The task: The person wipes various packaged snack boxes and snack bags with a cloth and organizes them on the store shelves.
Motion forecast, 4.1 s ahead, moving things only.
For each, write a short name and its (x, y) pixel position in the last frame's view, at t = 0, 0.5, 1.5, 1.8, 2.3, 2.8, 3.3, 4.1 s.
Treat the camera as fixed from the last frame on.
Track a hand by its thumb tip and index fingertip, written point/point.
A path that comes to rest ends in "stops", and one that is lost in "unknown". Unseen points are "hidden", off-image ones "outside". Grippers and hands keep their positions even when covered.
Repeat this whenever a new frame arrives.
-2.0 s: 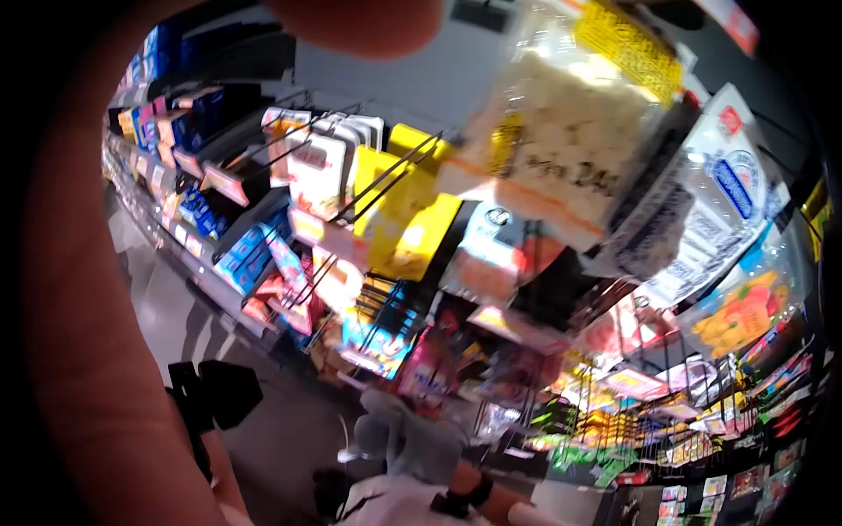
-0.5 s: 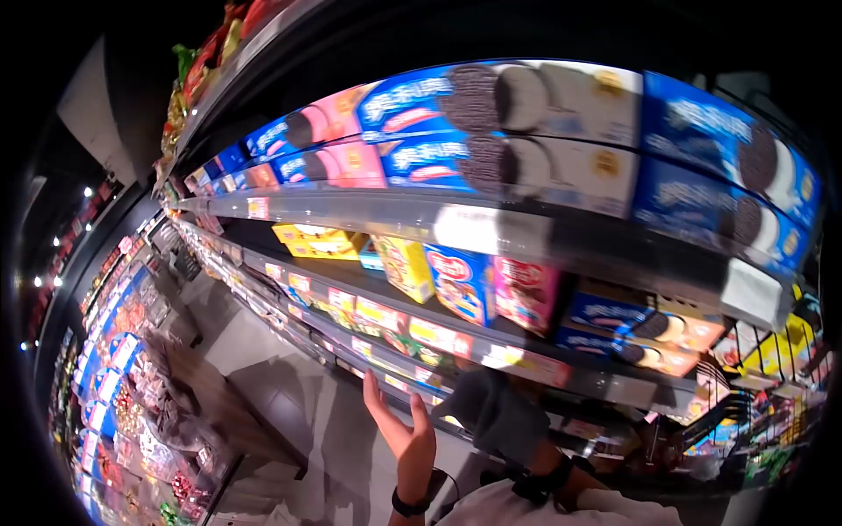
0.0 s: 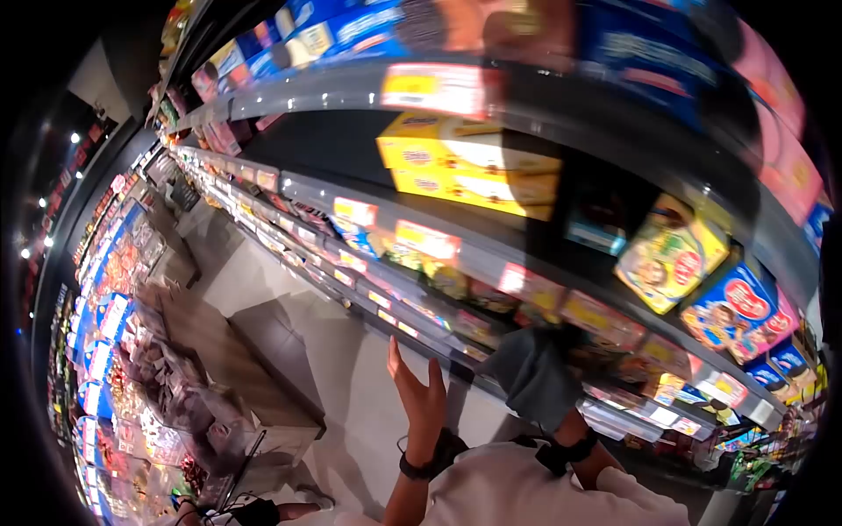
blue cleaning cloth: (534, 375) (344, 292) (281, 229) (244, 217) (247, 210) (240, 218) (259, 220) (232, 233)
pink strawberry snack box: hidden (208, 138) (203, 130) (207, 130) (210, 145) (225, 180) (226, 198) (209, 208)
left hand: (432, 361)/(393, 339) (309, 288)/(283, 272) (232, 137)/(211, 130) (232, 139)/(215, 122) (228, 170)/(218, 143) (224, 207)/(250, 203) (222, 204)/(242, 204) (214, 223)/(230, 208)
right hand: (524, 358)/(518, 342) (343, 276)/(336, 270) (273, 225)/(275, 221) (243, 212)/(249, 208) (236, 217)/(245, 202) (225, 221)/(229, 206) (251, 219)/(254, 213) (233, 222)/(237, 216)

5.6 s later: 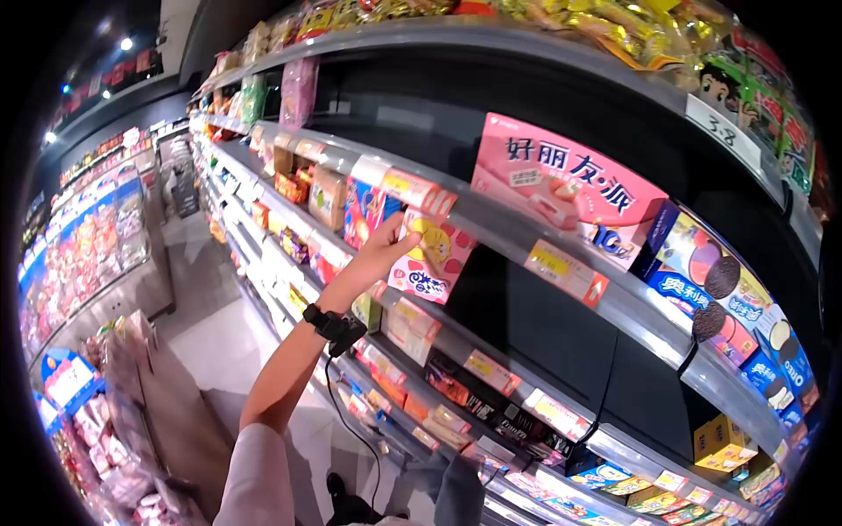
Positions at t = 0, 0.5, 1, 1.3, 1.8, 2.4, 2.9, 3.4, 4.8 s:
blue cleaning cloth: (454, 489) (426, 472) (347, 408) (292, 354) (236, 319) (207, 256) (183, 225) (182, 208) (203, 259)
left hand: (420, 232)/(420, 220) (406, 251)/(407, 227) (343, 279)/(341, 246) (278, 349)/(280, 325) (239, 313)/(235, 318) (212, 252)/(209, 256) (192, 220)/(189, 223) (164, 266)/(162, 278) (173, 261)/(171, 263)
right hand: (461, 457)/(441, 451) (417, 450)/(409, 444) (339, 400)/(348, 381) (281, 352)/(285, 349) (239, 335)/(239, 334) (205, 259)/(202, 258) (183, 227)/(181, 227) (178, 207)/(176, 207) (202, 259)/(204, 260)

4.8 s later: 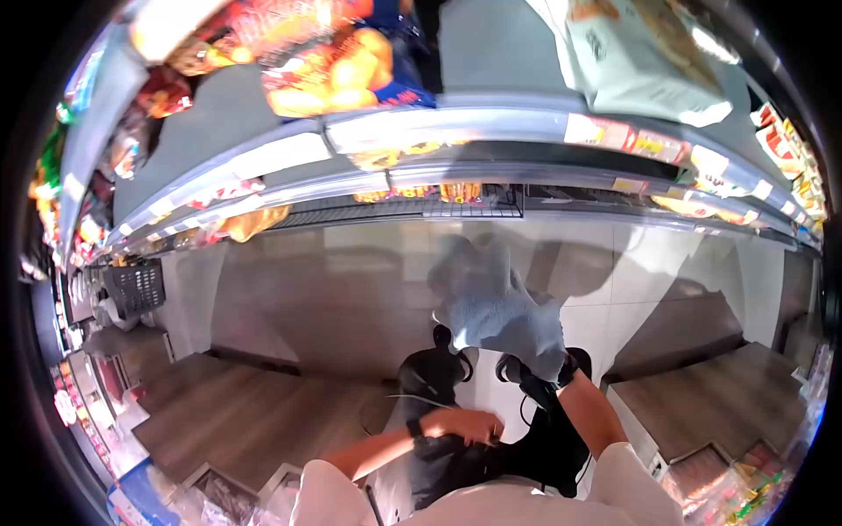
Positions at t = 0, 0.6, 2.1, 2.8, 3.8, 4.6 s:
blue cleaning cloth: (497, 309) (549, 271) (555, 251) (528, 244) (530, 251) (524, 238)
yellow bag of rice rolls: (416, 192) (475, 185) (496, 231) (511, 261) (498, 244) (484, 247)
left hand: (496, 436)/(490, 442) (468, 186)/(447, 166) (466, 222)/(478, 225) (494, 252)/(499, 248) (475, 237)/(490, 236) (490, 251)/(482, 236)
right hand: (509, 315)/(503, 303) (549, 276)/(546, 266) (540, 254)/(539, 240) (508, 254)/(510, 240) (519, 228)/(511, 233) (502, 267)/(504, 253)

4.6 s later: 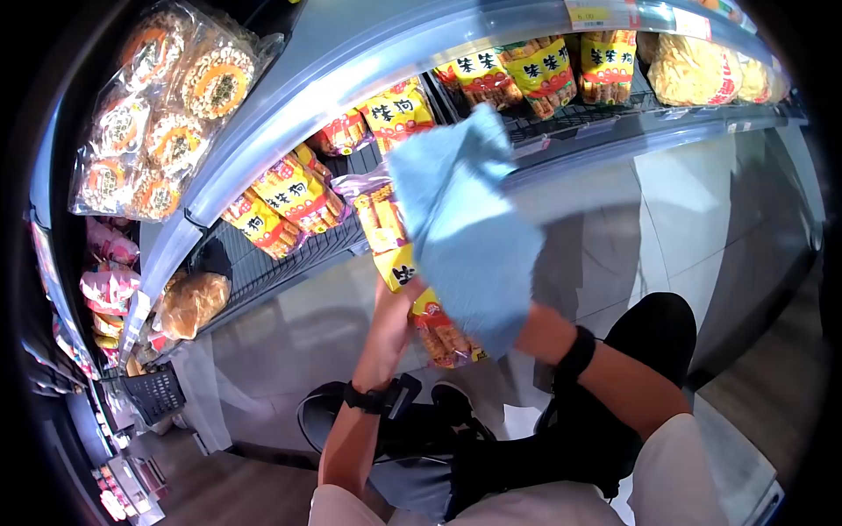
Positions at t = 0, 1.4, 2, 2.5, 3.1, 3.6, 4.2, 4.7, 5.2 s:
blue cleaning cloth: (467, 224) (442, 285) (440, 283) (434, 349) (436, 351) (433, 305) (447, 367) (485, 288) hidden
yellow bag of rice rolls: (408, 270) (360, 256) (363, 238) (353, 182) (345, 170) (345, 170) hidden hidden hidden
left hand: (418, 272)/(408, 251) (337, 247)/(346, 241) (342, 237)/(348, 228) (307, 172)/(304, 168) (348, 279)/(341, 254) (330, 457)/(362, 406) (324, 495)/(335, 467) outside unknown
right hand: (441, 295)/(435, 269) (422, 316)/(409, 286) (414, 310)/(403, 281) (415, 329)/(402, 299) (426, 328)/(426, 308) (423, 344)/(414, 319) (421, 367)/(426, 353) (505, 283)/(512, 268) unknown

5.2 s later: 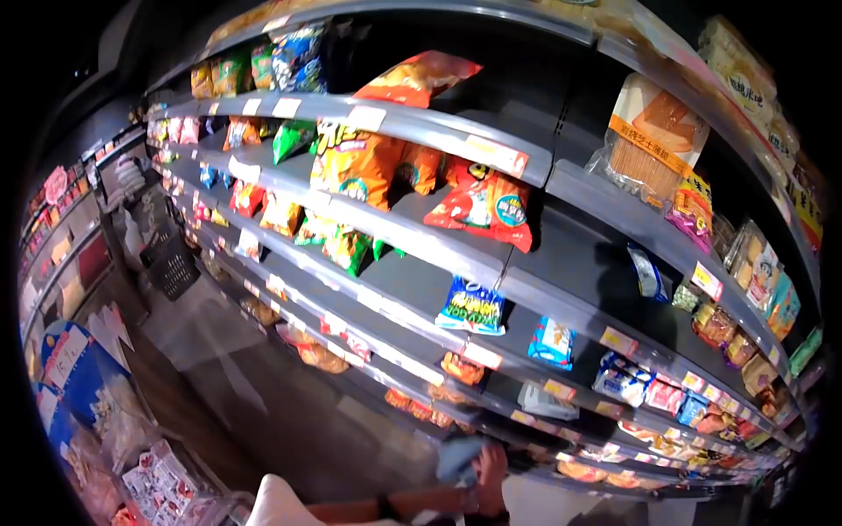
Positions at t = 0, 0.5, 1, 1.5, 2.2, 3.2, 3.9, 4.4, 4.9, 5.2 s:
blue cleaning cloth: (460, 460) (375, 319) (345, 325) (296, 331) (199, 266) (160, 217) (155, 180) (174, 188) (177, 190) (183, 189)
left hand: (464, 504)/(468, 503) (433, 425)/(424, 422) (332, 355)/(313, 341) (263, 336)/(253, 332) (193, 281)/(188, 273) (151, 229)/(150, 230) (156, 176)/(159, 171) (160, 184)/(162, 182) (174, 176)/(174, 172) (176, 181)/(180, 175)
right hand: (474, 453)/(479, 445) (378, 336)/(381, 332) (377, 311)/(357, 301) (310, 310)/(294, 315) (202, 252)/(194, 257) (162, 208)/(163, 208) (160, 204)/(162, 204) (171, 197)/(174, 192) (185, 194)/(192, 190) (184, 193)/(191, 188)

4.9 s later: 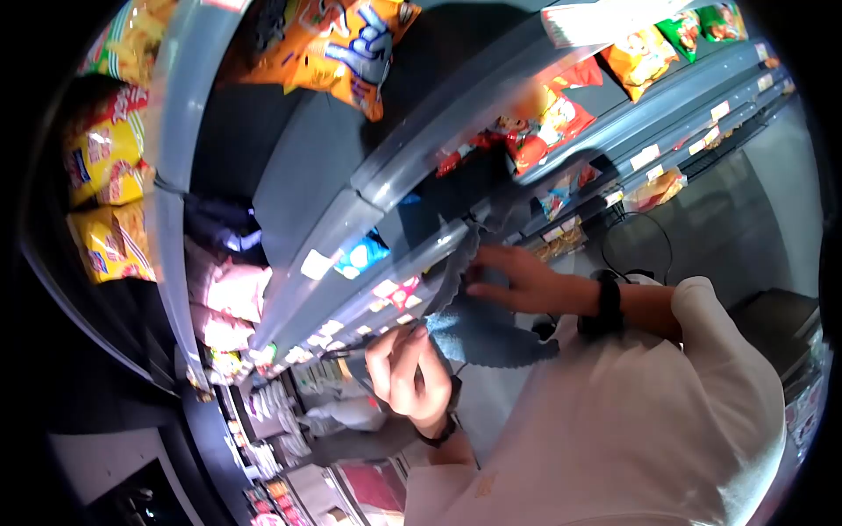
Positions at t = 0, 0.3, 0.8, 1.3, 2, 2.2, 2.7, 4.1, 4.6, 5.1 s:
blue cleaning cloth: (474, 322) (493, 291) (547, 265) (677, 185) (662, 243) (646, 251) (585, 253) (360, 350) (384, 383) (376, 385)
orange chip bag: (335, 47) (335, 47) (335, 47) (331, 38) (304, 83) (333, 121) (469, 270) (366, 419) (355, 423) (356, 425)
left hand: (420, 334)/(417, 330) (471, 319)/(473, 295) (538, 246)/(536, 196) (308, 73)/(303, 73) (251, 92)/(277, 72) (281, 156)/(311, 130) (465, 307)/(445, 291) (362, 436)/(362, 424) (356, 435)/(356, 428) (358, 435)/(358, 432)
right hand: (475, 293)/(463, 268) (475, 296)/(456, 270) (518, 272)/(497, 254) (663, 178)/(645, 156) (637, 239)/(632, 231) (615, 253)/(615, 248) (557, 275)/(546, 252) (372, 370)/(381, 369) (370, 380)/(375, 375) (374, 392)/(375, 385)

